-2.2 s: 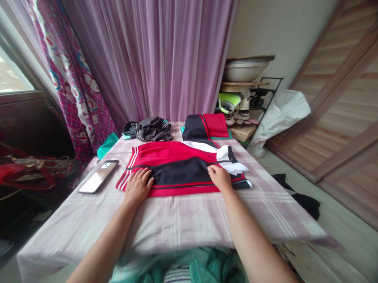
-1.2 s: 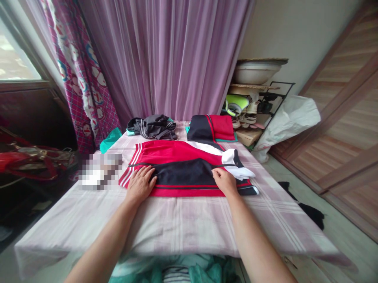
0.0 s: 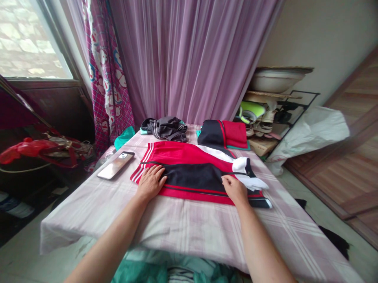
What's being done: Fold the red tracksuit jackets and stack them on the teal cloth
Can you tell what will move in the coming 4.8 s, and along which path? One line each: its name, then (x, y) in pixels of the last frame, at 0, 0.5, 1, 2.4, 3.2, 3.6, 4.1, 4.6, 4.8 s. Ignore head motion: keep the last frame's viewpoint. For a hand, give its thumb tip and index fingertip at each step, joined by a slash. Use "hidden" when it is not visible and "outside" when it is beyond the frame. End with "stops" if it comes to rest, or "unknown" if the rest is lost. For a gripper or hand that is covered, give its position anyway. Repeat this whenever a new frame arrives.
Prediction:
left hand: (166, 176)/(165, 169) (166, 176)/(165, 169) (166, 176)/(166, 169) (175, 172)/(176, 171) (172, 172)/(173, 169) (167, 170)/(168, 164) (160, 170)/(157, 166) (161, 169)/(158, 166) (161, 168)/(160, 165)
right hand: (224, 179)/(220, 179) (224, 178)/(220, 178) (214, 170)/(213, 174) (206, 173)/(207, 167) (205, 174)/(207, 166) (209, 176)/(210, 170) stops

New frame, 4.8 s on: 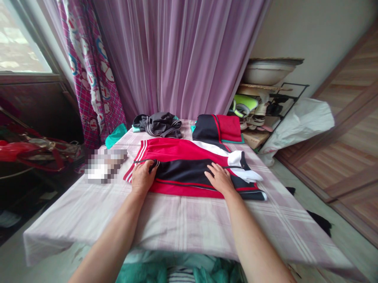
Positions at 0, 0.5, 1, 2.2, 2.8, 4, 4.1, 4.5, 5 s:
left hand: (156, 166)/(154, 163) (154, 165)/(152, 164) (149, 162)/(148, 162) (171, 174)/(171, 170) (172, 174)/(171, 170) (172, 175)/(172, 171) (172, 175)/(172, 171) (169, 176)/(172, 169) (171, 178)/(176, 171)
right hand: (207, 172)/(207, 166) (207, 172)/(207, 166) (207, 172)/(206, 166) (213, 169)/(213, 165) (213, 172)/(211, 167) (196, 177)/(191, 173) (201, 178)/(196, 173) (213, 177)/(208, 171) (213, 176)/(208, 169)

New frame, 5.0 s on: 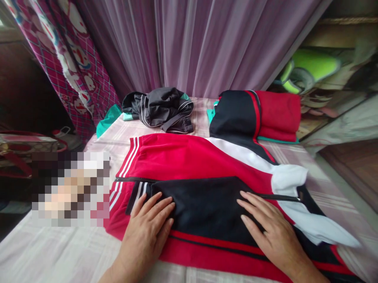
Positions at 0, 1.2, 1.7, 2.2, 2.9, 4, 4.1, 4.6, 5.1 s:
red, black and white tracksuit jacket: (213, 193) (211, 185) (209, 186) (206, 197) stops
left hand: (172, 219)/(181, 203) (171, 213)/(176, 203) (171, 213)/(176, 203) (173, 212)/(177, 202) (193, 202)/(192, 185) (184, 198)/(185, 191) (184, 199)/(185, 192) (184, 199)/(185, 190) (192, 208)/(196, 198)
right hand: (246, 216)/(236, 200) (250, 145)/(256, 152) (256, 146)/(261, 139) (217, 198)/(212, 183) (223, 195)/(220, 181) (223, 196)/(220, 183) (226, 196)/(223, 182) (210, 205)/(207, 190) (234, 195)/(226, 188)

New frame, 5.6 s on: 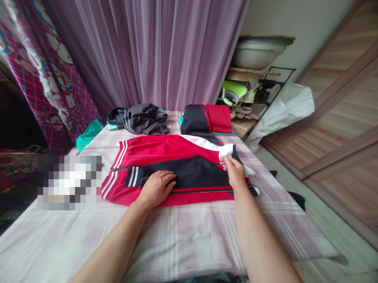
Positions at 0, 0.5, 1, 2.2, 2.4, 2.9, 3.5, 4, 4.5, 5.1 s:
left hand: (175, 181)/(178, 178) (149, 171)/(150, 167) (149, 171)/(151, 167) (149, 170)/(150, 167) (149, 170)/(150, 167) (154, 174)/(158, 170) (148, 178)/(151, 176) stops
right hand: (223, 157)/(220, 157) (223, 157)/(221, 157) (213, 163)/(210, 164) (198, 174)/(195, 165) (196, 178)/(194, 168) (217, 170)/(213, 168) (218, 169)/(214, 169) (212, 170)/(207, 168) (224, 167)/(219, 166) (213, 151)/(209, 149)

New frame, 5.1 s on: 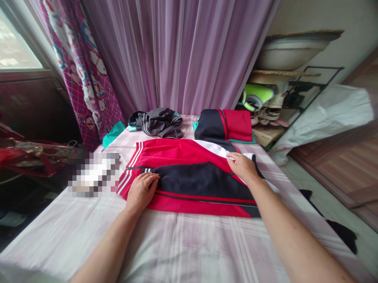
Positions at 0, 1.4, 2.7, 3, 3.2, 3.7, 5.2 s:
red, black and white tracksuit jacket: (193, 173) (192, 169) (192, 182) (191, 183) (191, 183) (190, 178) (188, 178)
left hand: (158, 179)/(161, 178) (143, 145)/(145, 148) (138, 162)/(143, 164) (142, 154)/(143, 156) (144, 153)/(144, 150) (145, 149)/(144, 148) (168, 162)/(168, 158)
right hand: (229, 159)/(224, 157) (236, 117)/(237, 116) (222, 165)/(219, 167) (228, 160)/(229, 157) (233, 157)/(235, 153) (235, 153)/(236, 148) (232, 138)/(227, 137)

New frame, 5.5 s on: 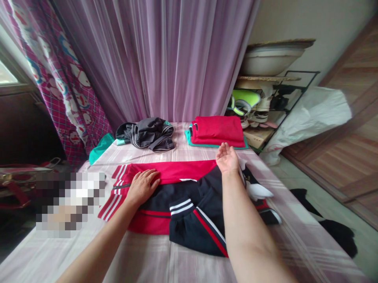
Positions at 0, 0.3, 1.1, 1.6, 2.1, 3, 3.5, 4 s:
red, black and white tracksuit jacket: (184, 195) (185, 197) (195, 196) (189, 198) (189, 199) (187, 197) stops
left hand: (159, 179)/(160, 173) (159, 180)/(159, 174) (209, 171)/(206, 164) (162, 172)/(160, 164) (160, 175)/(162, 171) (147, 170)/(147, 170) stops
right hand: (229, 145)/(225, 144) (226, 152)/(227, 153) (230, 153)/(229, 158) (228, 152)/(227, 157) (227, 153)/(226, 157) (199, 159)/(203, 161) (227, 157)/(229, 154) (218, 159)/(217, 158)

